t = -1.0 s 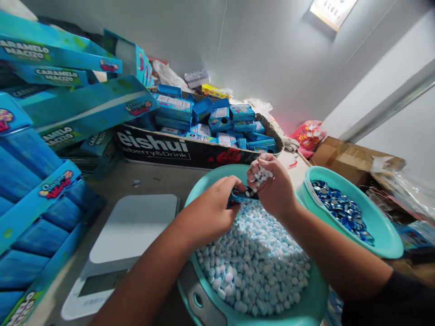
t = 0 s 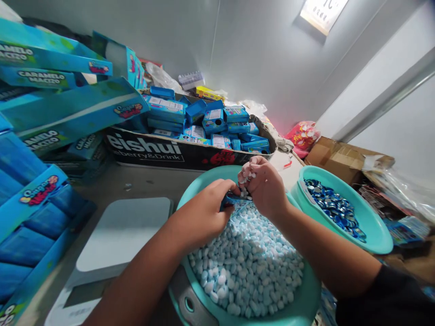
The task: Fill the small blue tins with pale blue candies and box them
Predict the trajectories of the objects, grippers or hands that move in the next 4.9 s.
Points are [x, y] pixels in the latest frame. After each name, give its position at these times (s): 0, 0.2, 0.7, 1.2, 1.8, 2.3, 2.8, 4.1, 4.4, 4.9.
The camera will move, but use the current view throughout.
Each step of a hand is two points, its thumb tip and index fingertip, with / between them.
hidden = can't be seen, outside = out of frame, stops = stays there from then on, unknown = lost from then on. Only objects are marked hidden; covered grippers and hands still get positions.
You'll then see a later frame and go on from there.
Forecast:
small blue candy tin: [235, 199] [236, 198] [235, 195] [233, 189] [231, 183] [220, 180] [221, 179] [221, 175] [113, 169] [117, 223]
left hand: [231, 206]/[241, 197] [233, 206]/[244, 197] [229, 205]/[229, 195] [231, 197]/[227, 190] [224, 194]/[225, 191] [222, 186]/[217, 181] [222, 187]/[216, 182] [224, 185]/[215, 176] [120, 167]/[79, 118] [122, 221]/[129, 175]
right hand: [252, 167]/[254, 165] [254, 167]/[256, 166] [253, 160]/[258, 179] [256, 166]/[253, 188] [266, 158]/[255, 176] [228, 185]/[219, 176] [233, 185]/[229, 172] [228, 189]/[239, 163] [208, 213]/[210, 195] [211, 229]/[209, 223]

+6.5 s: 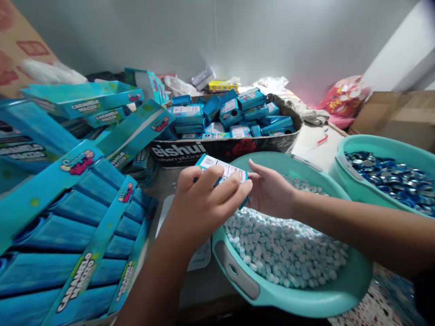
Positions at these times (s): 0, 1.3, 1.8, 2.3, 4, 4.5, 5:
small blue candy tin: [223, 177] [174, 200] [174, 200] [195, 176] [174, 207] stops
left hand: [234, 194]/[250, 187] [151, 175]/[152, 174] [162, 171]/[162, 179] [194, 187]/[191, 176] [166, 183]/[150, 159] [155, 183]/[139, 161] [167, 178]/[164, 168]
right hand: [246, 162]/[238, 180] [235, 183]/[228, 187] [235, 185]/[231, 187] [238, 173]/[229, 180] [261, 213]/[242, 200] unknown

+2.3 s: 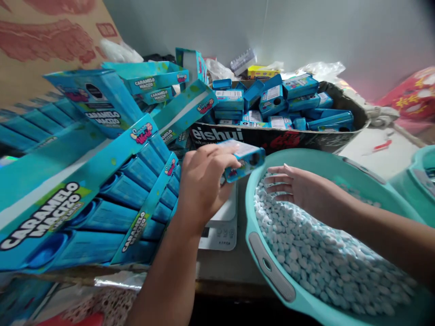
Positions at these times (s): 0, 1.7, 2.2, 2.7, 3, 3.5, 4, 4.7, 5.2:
small blue candy tin: [241, 160] [213, 187] [213, 187] [213, 187] [211, 181] [245, 164] [214, 181] stops
left hand: [235, 171]/[236, 160] [213, 162]/[204, 135] [207, 160]/[196, 136] [213, 158]/[209, 147] [217, 182]/[213, 159] [258, 189]/[276, 185] [216, 185]/[217, 160] [204, 155]/[204, 152] [203, 155]/[204, 153]
right hand: [280, 165]/[267, 172] [301, 213]/[281, 195] unknown

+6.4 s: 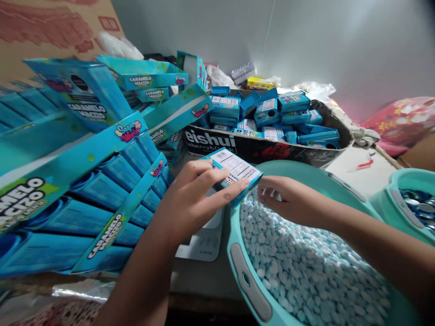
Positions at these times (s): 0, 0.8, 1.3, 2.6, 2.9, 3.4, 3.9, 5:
small blue candy tin: [231, 174] [202, 191] [201, 191] [201, 191] [208, 181] outside [3, 51] hidden
left hand: [223, 190]/[244, 183] [195, 196]/[203, 180] [204, 176]/[203, 159] [221, 191]/[207, 169] [223, 187]/[216, 178] outside [49, 46]/[31, 20] unknown
right hand: [261, 196]/[259, 199] [259, 217]/[249, 206] [263, 217]/[265, 217] [270, 220]/[274, 228] [274, 223]/[274, 224] [277, 229]/[270, 228] [273, 231]/[265, 225] [83, 124]/[78, 128]

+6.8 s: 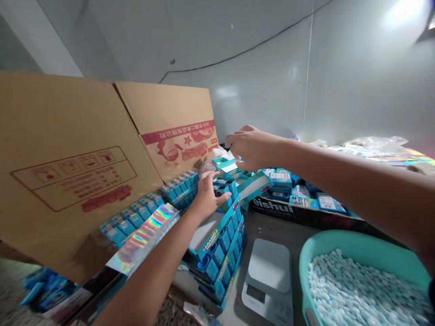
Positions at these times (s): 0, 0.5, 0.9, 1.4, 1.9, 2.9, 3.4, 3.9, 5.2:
small blue candy tin: hidden hidden hidden hidden [301, 193] [339, 243] [346, 248] [347, 253] [346, 254]
left hand: [230, 194]/[223, 176] [231, 201]/[214, 168] [231, 199]/[213, 171] unknown
right hand: [239, 161]/[239, 161] [226, 182]/[226, 184] [297, 195]/[297, 197] [299, 204]/[300, 199] [302, 195]/[305, 192] [354, 302]/[341, 260] [348, 262]/[330, 266] unknown

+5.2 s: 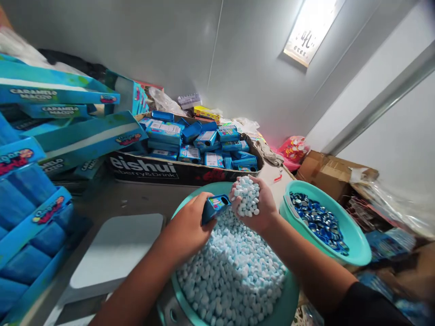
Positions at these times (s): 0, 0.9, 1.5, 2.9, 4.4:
small blue candy tin: [215, 207] [221, 215] [220, 213] [220, 214] [220, 208]
handful of pale blue candies: [246, 197] [248, 185] [248, 184] [242, 185] [224, 198]
left hand: [213, 218]/[214, 200] [213, 227]/[223, 208] [216, 226]/[222, 209] [214, 227]/[222, 211] [215, 223]/[223, 203]
right hand: [247, 179]/[243, 178] [253, 170]/[247, 171] [254, 169]/[247, 170] [251, 169]/[243, 176] [246, 177]/[230, 184]

